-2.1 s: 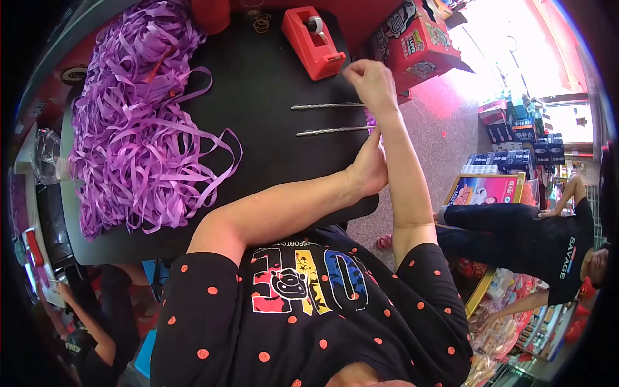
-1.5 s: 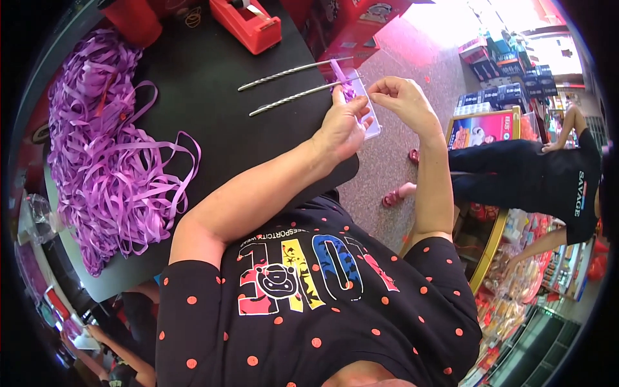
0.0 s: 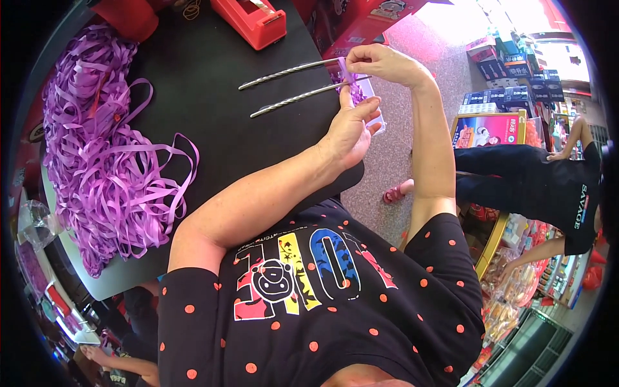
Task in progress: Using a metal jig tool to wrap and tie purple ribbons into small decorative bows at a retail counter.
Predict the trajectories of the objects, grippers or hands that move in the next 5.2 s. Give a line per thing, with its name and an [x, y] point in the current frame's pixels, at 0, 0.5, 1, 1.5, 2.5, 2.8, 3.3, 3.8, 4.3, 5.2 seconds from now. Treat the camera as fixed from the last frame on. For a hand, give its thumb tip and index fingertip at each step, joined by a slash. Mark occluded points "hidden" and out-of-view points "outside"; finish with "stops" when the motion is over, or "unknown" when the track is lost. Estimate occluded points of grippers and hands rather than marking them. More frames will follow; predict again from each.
left hand: [378, 100]/[361, 82] [378, 101]/[361, 82] [379, 104]/[361, 84] [375, 105]/[357, 86] [375, 115]/[359, 81] [374, 113]/[360, 82] [371, 112]/[359, 83] [375, 117]/[360, 83] [379, 125]/[355, 79] [383, 120]/[366, 90]
right hand: [349, 68]/[351, 68] [348, 71]/[354, 69] [357, 70]/[347, 68] [346, 80]/[333, 80] [369, 62]/[360, 69] [357, 66]/[351, 71] [340, 76]/[328, 77] [357, 62]/[352, 72] [343, 75]/[356, 75] [353, 65]/[338, 64]

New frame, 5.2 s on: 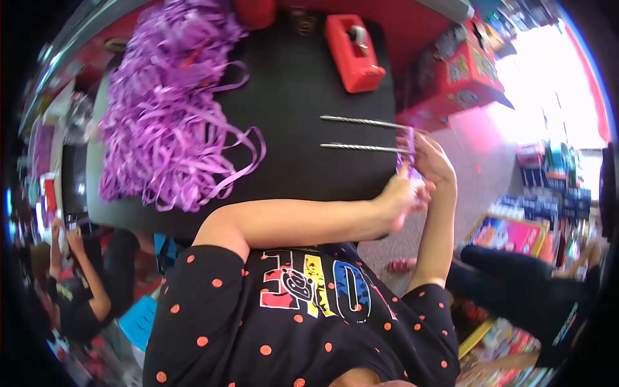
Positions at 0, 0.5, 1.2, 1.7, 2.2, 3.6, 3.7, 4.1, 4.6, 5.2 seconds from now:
purple ribbon: hidden hidden hidden [280, 215] [172, 96] [476, 132] [451, 124] [412, 123] [437, 150] [405, 130]
left hand: [424, 193]/[419, 162] [299, 178]/[320, 158] [184, 115]/[183, 107] [235, 217]/[236, 209] unknown
right hand: [418, 136]/[405, 130] [439, 138]/[432, 129] [422, 146]/[424, 126] [329, 213]/[318, 210] outside [470, 173]/[464, 164] [455, 160]/[449, 152] [419, 139]/[415, 133] [461, 139]/[462, 133] [410, 136]/[409, 131]

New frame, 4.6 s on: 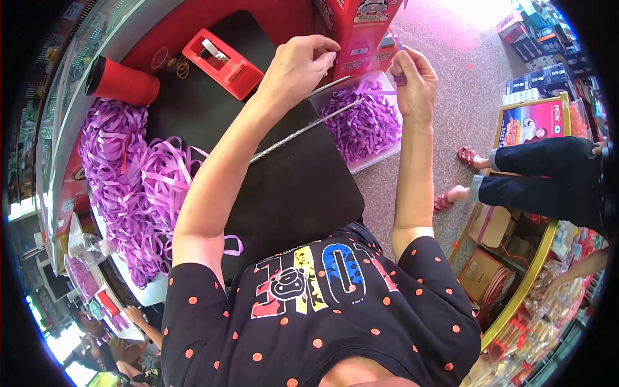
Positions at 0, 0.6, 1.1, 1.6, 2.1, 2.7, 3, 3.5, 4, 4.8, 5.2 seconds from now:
purple ribbon: [375, 87] [329, 90] [330, 93] [326, 98] [328, 107] [329, 112] [329, 108] [330, 118] [349, 141] [373, 161] [318, 104]
left hand: [333, 54]/[334, 48] [321, 81]/[317, 74] [324, 87]/[319, 83] [325, 89]/[318, 84] [325, 88]/[318, 83] [324, 87]/[317, 83] [323, 89]/[317, 85] [323, 87]/[316, 83] [323, 85]/[316, 80] [328, 80]/[320, 79] [325, 83]/[323, 81]
right hand: [398, 56]/[395, 49] [343, 90]/[341, 85] [339, 92]/[331, 86] [330, 95]/[329, 89] [333, 122]/[333, 117] [343, 123]/[340, 122] [347, 116]/[343, 113] [342, 139]/[341, 136] [377, 203]/[379, 201] [412, 241]/[419, 239] [445, 78]/[437, 21]

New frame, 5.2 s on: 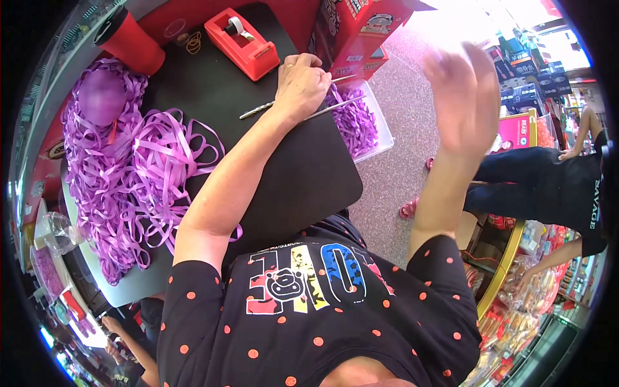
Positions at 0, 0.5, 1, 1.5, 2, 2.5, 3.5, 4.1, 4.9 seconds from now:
purple ribbon: [336, 92] [321, 57] [336, 100] [348, 120] [360, 116] [332, 82] [340, 97] stops
left hand: [332, 79]/[328, 78] [327, 90]/[329, 82] [328, 90]/[333, 82] [323, 88]/[329, 79] [324, 88]/[327, 79] [327, 90]/[327, 82] [366, 126]/[374, 126] [361, 109]/[373, 100] [356, 107]/[377, 101]
right hand: [458, 76]/[454, 40] outside [328, 63]/[315, 65] [400, 153]/[382, 140] [442, 140]/[405, 110] [357, 36]/[331, 34] [372, 94]/[361, 98] [374, 85]/[362, 92] [265, 27]/[268, 37]

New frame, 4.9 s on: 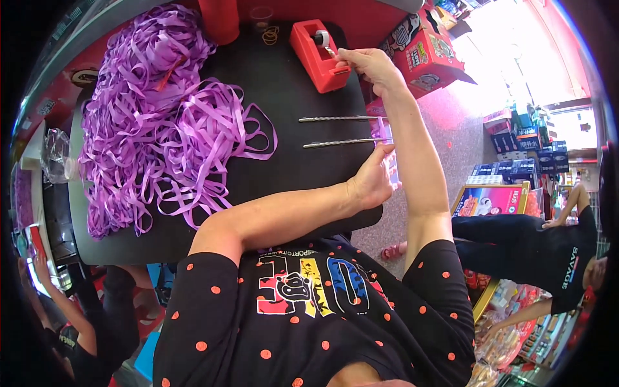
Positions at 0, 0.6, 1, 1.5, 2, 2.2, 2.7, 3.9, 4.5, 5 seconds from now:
piece of clear tape: [332, 52] [343, 59] [343, 73] [392, 136] hidden hidden hidden hidden hidden hidden
left hand: [394, 143]/[407, 143] [389, 142]/[396, 146] [392, 143]/[405, 142] [399, 154]/[393, 141] [402, 161]/[392, 140] [402, 162]/[392, 140] [402, 161]/[386, 139] [402, 166]/[390, 139] [400, 170]/[382, 143] [400, 168]/[383, 144]
right hand: [339, 50]/[336, 59] [350, 62]/[348, 66] [344, 75]/[345, 76] [404, 136]/[397, 133] [404, 163]/[399, 148] [416, 155]/[407, 150] [417, 146]/[413, 144] [389, 129]/[380, 126] [377, 131]/[362, 126] [374, 134]/[356, 131]

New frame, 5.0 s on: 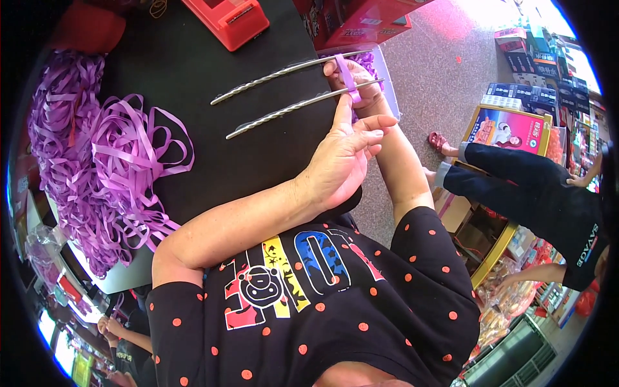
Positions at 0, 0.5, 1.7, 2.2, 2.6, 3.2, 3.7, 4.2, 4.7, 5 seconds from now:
left hand: [381, 133]/[359, 89] [380, 133]/[358, 92] [379, 133]/[357, 88] [379, 135]/[356, 87] [378, 134]/[358, 81] [375, 131]/[362, 79] [373, 130]/[361, 82] [371, 132]/[359, 83] [373, 134]/[365, 83] [375, 147]/[361, 81]
right hand: [345, 74]/[321, 72] [341, 72]/[321, 73] [344, 73]/[321, 71] [353, 68]/[345, 69] [367, 69]/[352, 74] [368, 62]/[351, 64] [349, 69]/[337, 69] [345, 74]/[328, 76] [353, 79]/[347, 79] [389, 65]/[392, 59]

